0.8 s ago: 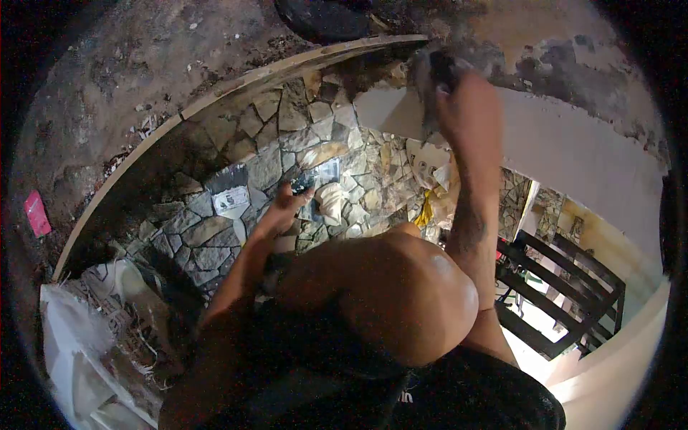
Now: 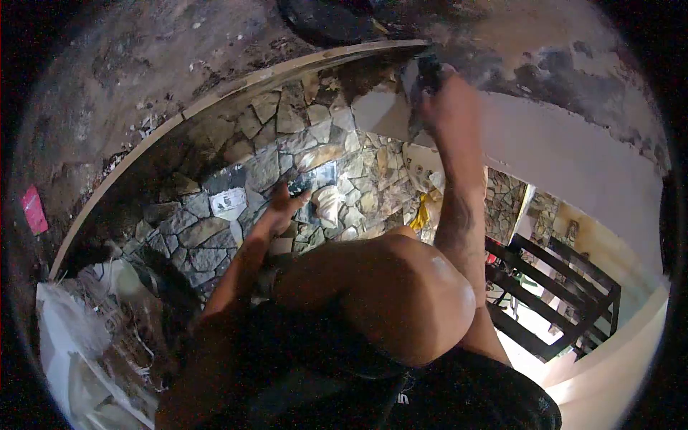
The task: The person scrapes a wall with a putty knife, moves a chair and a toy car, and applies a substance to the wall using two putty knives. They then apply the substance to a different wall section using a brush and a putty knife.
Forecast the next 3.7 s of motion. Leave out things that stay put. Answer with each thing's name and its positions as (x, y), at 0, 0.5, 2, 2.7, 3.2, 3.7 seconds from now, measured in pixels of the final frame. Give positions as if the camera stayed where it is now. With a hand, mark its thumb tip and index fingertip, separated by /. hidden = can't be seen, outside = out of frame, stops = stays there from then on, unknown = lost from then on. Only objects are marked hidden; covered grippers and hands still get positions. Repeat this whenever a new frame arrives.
black-handled metal trowel: (421, 86) (432, 81) (419, 89) (397, 86) (399, 79) (400, 78)
right hand: (436, 94)/(443, 78) (439, 94)/(452, 76) (419, 88)/(429, 77) (401, 88)/(409, 77) (401, 96)/(411, 75) (399, 88)/(407, 74)

